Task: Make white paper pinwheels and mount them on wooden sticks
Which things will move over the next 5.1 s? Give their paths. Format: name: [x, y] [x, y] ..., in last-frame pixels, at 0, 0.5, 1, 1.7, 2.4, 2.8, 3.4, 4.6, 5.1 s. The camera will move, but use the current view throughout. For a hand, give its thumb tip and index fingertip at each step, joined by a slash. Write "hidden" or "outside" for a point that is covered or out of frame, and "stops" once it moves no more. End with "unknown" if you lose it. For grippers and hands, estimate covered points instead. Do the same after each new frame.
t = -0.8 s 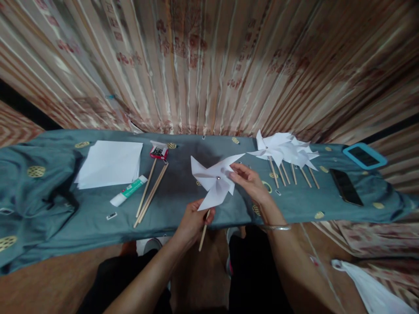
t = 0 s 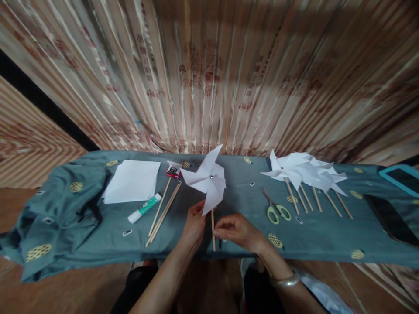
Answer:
white paper pinwheel on a wooden stick: [211, 179] [213, 178] [217, 175] [230, 188] [232, 187] [223, 180] [234, 175] [245, 182] [244, 181]
left hand: [219, 205]/[216, 206] [217, 203]/[219, 205] [220, 207]/[218, 204] [221, 214]/[223, 210] [227, 216]/[228, 215] [221, 211]/[224, 207] [224, 215]/[223, 209] [229, 220]/[228, 213] [228, 219]/[227, 213]
right hand: [211, 237]/[215, 238] [208, 233]/[213, 237] [210, 227]/[214, 232] [260, 187]/[255, 180] [259, 188]/[255, 180] [217, 240]/[216, 236] [218, 229]/[222, 236] [254, 198]/[252, 205] [246, 207]/[240, 209]

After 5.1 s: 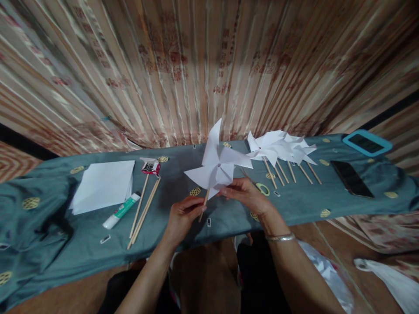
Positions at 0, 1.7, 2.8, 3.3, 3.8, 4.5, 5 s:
white paper pinwheel on a wooden stick: [218, 167] [214, 167] [220, 169] [220, 170] [215, 169] [213, 161] [242, 143]
left hand: [206, 207]/[206, 201] [207, 207]/[207, 201] [209, 211]/[210, 204] [210, 211]/[211, 205] [209, 210]/[210, 205] [214, 205]/[212, 198] [217, 206]/[214, 195]
right hand: [219, 192]/[217, 194] [248, 170]/[229, 187] [241, 172]/[233, 169] [235, 178]/[232, 180] [233, 179]/[227, 179] [210, 197]/[208, 194] [234, 173]/[237, 174]

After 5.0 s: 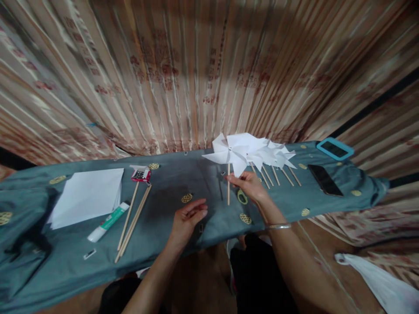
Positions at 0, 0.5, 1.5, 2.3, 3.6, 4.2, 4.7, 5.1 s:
white paper pinwheel on a wooden stick: [230, 151] [195, 168] [197, 175] [194, 177] [209, 183] [211, 187] [206, 187] [205, 184]
left hand: [208, 211]/[205, 201] [206, 209]/[205, 201] [202, 209]/[202, 206] [200, 209]/[200, 210] [200, 216]/[200, 220] [199, 215]/[202, 217] [194, 215]/[199, 217] [195, 213]/[198, 221]
right hand: [224, 179]/[226, 180] [197, 200]/[198, 199] [211, 185]/[210, 178] [207, 189]/[206, 182] [218, 184]/[216, 179] [214, 189]/[215, 184] [209, 187]/[209, 182] [206, 185]/[208, 182]

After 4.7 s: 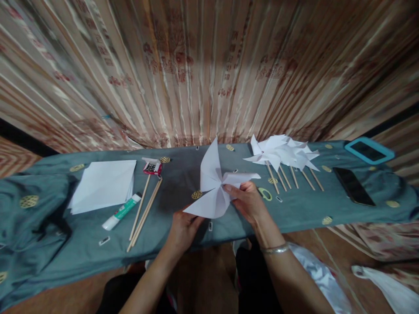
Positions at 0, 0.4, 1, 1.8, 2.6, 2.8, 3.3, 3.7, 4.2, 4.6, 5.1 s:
white paper pinwheel on a wooden stick: [219, 185] [218, 181] [214, 178] [210, 180] [202, 172] [206, 173] [222, 188] [220, 190] [216, 182] [218, 182] [214, 186]
left hand: [205, 213]/[210, 215] [206, 211]/[209, 219] [202, 210]/[203, 219] [201, 208]/[206, 208] [205, 214]/[208, 209] [206, 216]/[208, 210] [206, 220]/[207, 226] [204, 222]/[207, 228] [202, 217]/[205, 213] stops
right hand: [224, 187]/[223, 180] [221, 184]/[222, 180] [227, 180]/[223, 180] [218, 186]/[215, 189] [237, 179]/[230, 182] [258, 168]/[251, 164] [249, 180]/[244, 164] [247, 185]/[248, 157] [261, 172]/[254, 171] [249, 172]/[249, 159] [231, 192]/[228, 180]

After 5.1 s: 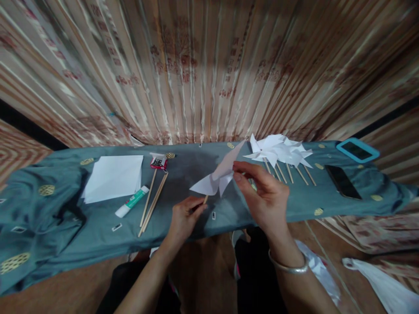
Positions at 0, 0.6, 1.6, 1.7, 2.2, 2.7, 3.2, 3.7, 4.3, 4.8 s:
white paper pinwheel on a wooden stick: [219, 175] [219, 172] [217, 166] [215, 164] [209, 160] [204, 161] [197, 162] [201, 172] [215, 181] [211, 174]
left hand: [205, 205]/[208, 201] [209, 204]/[210, 199] [209, 203]/[211, 208] [210, 203]/[211, 209] [210, 203]/[212, 206] [205, 203]/[206, 208] [204, 202]/[202, 212] [209, 207]/[210, 202] [210, 215]/[210, 218] [211, 214]/[211, 209]
right hand: [236, 177]/[233, 167] [229, 185]/[230, 164] [207, 194]/[206, 174] [206, 193]/[203, 177] [204, 191]/[206, 187] [211, 193]/[211, 184] [204, 199]/[203, 183] [212, 191]/[211, 175] [232, 179]/[223, 173] [243, 174]/[230, 179]

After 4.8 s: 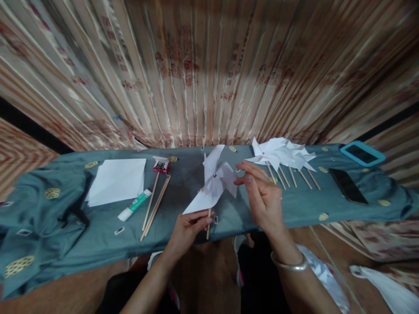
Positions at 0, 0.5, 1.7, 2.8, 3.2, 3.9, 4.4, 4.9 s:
white paper pinwheel on a wooden stick: [214, 178] [212, 181] [214, 169] [256, 153] [251, 156] stops
white square paper sheet: [118, 181] [118, 181] [118, 181] [118, 181] [118, 181] [118, 181] [121, 183] [104, 168]
left hand: [214, 219]/[214, 214] [216, 220]/[217, 216] [230, 210]/[228, 204] [224, 218]/[222, 206] [213, 213]/[217, 209] [176, 208]/[171, 190] [162, 210]/[155, 193] [159, 212]/[154, 194]
right hand: [247, 179]/[233, 183] [233, 184]/[226, 173] [219, 196]/[217, 203] [260, 163]/[261, 170] [225, 177]/[223, 178] [129, 197]/[127, 185] [127, 203]/[124, 186] [120, 171]/[123, 178]

